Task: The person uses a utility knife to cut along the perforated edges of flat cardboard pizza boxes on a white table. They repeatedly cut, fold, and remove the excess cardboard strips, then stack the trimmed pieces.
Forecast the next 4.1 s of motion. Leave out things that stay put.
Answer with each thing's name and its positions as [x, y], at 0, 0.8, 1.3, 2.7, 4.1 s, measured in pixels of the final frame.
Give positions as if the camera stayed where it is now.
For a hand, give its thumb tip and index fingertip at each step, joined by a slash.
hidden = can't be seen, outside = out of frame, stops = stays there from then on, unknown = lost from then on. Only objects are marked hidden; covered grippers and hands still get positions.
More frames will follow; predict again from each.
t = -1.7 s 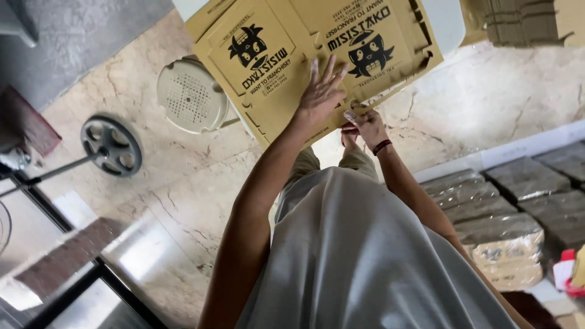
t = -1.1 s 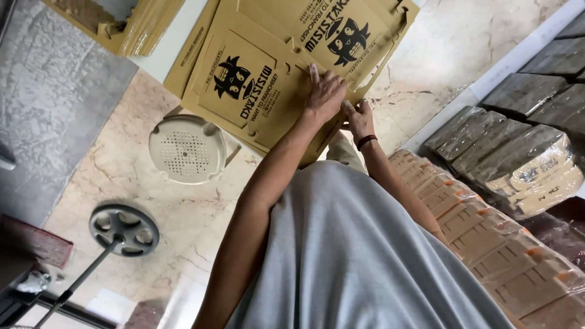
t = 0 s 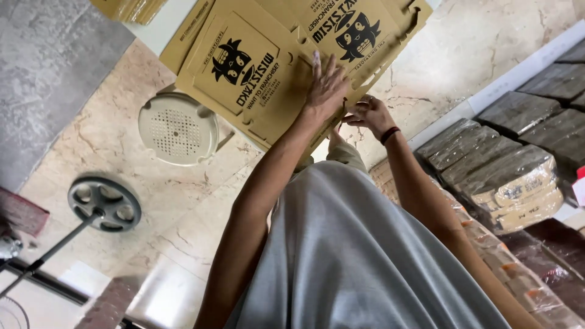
die-cut cardboard waste frame: [300, 48] [306, 55] [303, 56] [293, 65] [293, 62]
left hand: [333, 77]/[355, 68] [333, 107]/[303, 74] [302, 124]/[335, 103] [286, 138]/[324, 124] [295, 146]/[322, 127]
right hand: [350, 110]/[355, 101] [345, 111]/[339, 107] [328, 123]/[328, 134] [295, 169]/[299, 165] [300, 153]/[294, 159]

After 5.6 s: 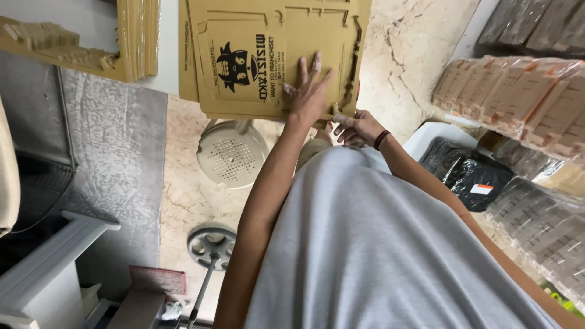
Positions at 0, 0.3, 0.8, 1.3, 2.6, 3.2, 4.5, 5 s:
die-cut cardboard waste frame: [279, 16] outside [281, 11] [273, 6] [270, 4] [271, 7] outside outside
left hand: [306, 100]/[334, 68] [350, 83]/[330, 62] [351, 93]/[347, 84] [355, 82]/[351, 84] outside outside [285, 105]/[247, 106] [223, 99]/[189, 101]
right hand: [335, 117]/[336, 126] [367, 110]/[370, 107] [473, 39]/[474, 33] outside outside outside outside outside

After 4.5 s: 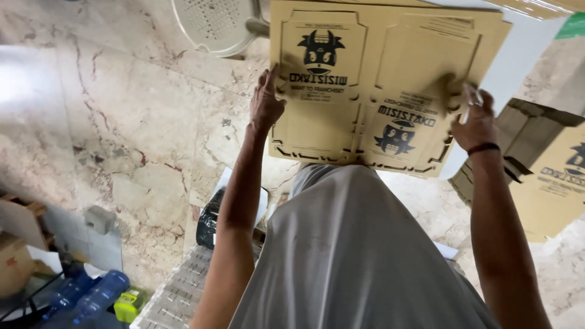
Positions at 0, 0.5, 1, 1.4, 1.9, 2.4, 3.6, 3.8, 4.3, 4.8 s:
left hand: [278, 103]/[276, 63] [283, 27]/outside [272, 27]/outside [285, 21]/outside [281, 28]/outside [281, 28]/outside [268, 102]/[245, 77] [273, 136]/[246, 129] [282, 144]/[260, 128] [280, 145]/[263, 129]
right hand: [455, 125]/[467, 85] [370, 105]/[381, 89] [376, 104]/[385, 96] [369, 109]/[375, 105] [362, 110]/[361, 108] [370, 95]/[367, 92] [377, 88]/[388, 87] [455, 106]/[463, 105] [447, 155]/[458, 151] [455, 176]/[454, 179]

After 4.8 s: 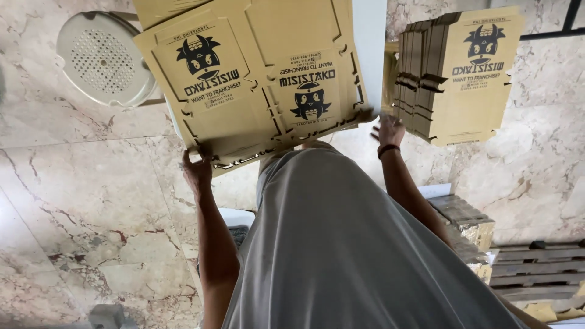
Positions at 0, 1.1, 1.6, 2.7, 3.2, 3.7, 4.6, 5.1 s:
die-cut cardboard waste frame: [261, 71] [261, 74] [261, 72] [260, 67] [259, 68] [263, 71] [268, 61] [263, 28]
left hand: [210, 156]/[187, 149] [203, 156]/[197, 155] [208, 159]/[198, 153] [183, 120]/[158, 98] [180, 117]/[186, 101] [182, 114]/[188, 100] [171, 96]/[175, 85] [95, 53]/[104, 22]
right hand: [381, 111]/[384, 114] [363, 108]/[345, 120] [361, 94]/[367, 95] [352, 60]/[333, 27] [350, 54]/[339, 37] [362, 56]/[343, 42] [382, 51]/[368, 34] outside

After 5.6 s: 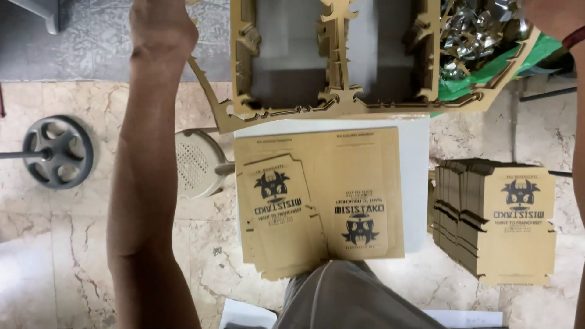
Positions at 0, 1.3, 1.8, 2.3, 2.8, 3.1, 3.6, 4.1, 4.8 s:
die-cut cardboard waste frame: [340, 18] [328, 36] [331, 66] [349, 134] stops
bunch of trimmed printed box blanks: [282, 216] [282, 216] [282, 216] [275, 210] [286, 224] [288, 230] [359, 285] outside [515, 222]
left hand: [177, 29]/[181, 2] [260, 116]/[258, 85] [259, 134]/[261, 95] [284, 252]/[251, 257] [276, 278]/[275, 273] [287, 279]/[284, 278] outside [546, 320]/[535, 304] [493, 289]/[477, 249]
right hand: [491, 31]/[496, 20] [414, 90]/[423, 63] [405, 120]/[406, 95] outside outside outside [481, 322]/[446, 304] outside [526, 256]/[541, 244]

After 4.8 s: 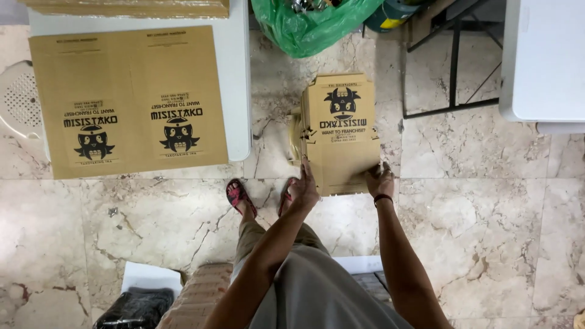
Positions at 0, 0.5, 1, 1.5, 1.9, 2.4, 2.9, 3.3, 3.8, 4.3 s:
cardboard sheet with two printed logos: [130, 101] [130, 101] [150, 103] [144, 113] [126, 100] [145, 106] [145, 105] [142, 102] [143, 103] [120, 98]
left hand: [321, 199]/[304, 160] [306, 196]/[301, 168] [108, 173]/[78, 163] [61, 182]/[60, 172] [110, 149]/[95, 119] [206, 170]/[212, 129] [206, 165]/[211, 126] [204, 165]/[212, 125] [201, 164]/[208, 127] [199, 149]/[204, 99]
right hand: [365, 173]/[382, 163] [360, 171]/[371, 167] [255, 157]/[267, 156] [218, 170]/[244, 165] [206, 172]/[209, 171] [207, 175]/[206, 176] [214, 174]/[218, 176] [209, 167]/[204, 174] [224, 161]/[226, 168] [179, 136]/[191, 146]

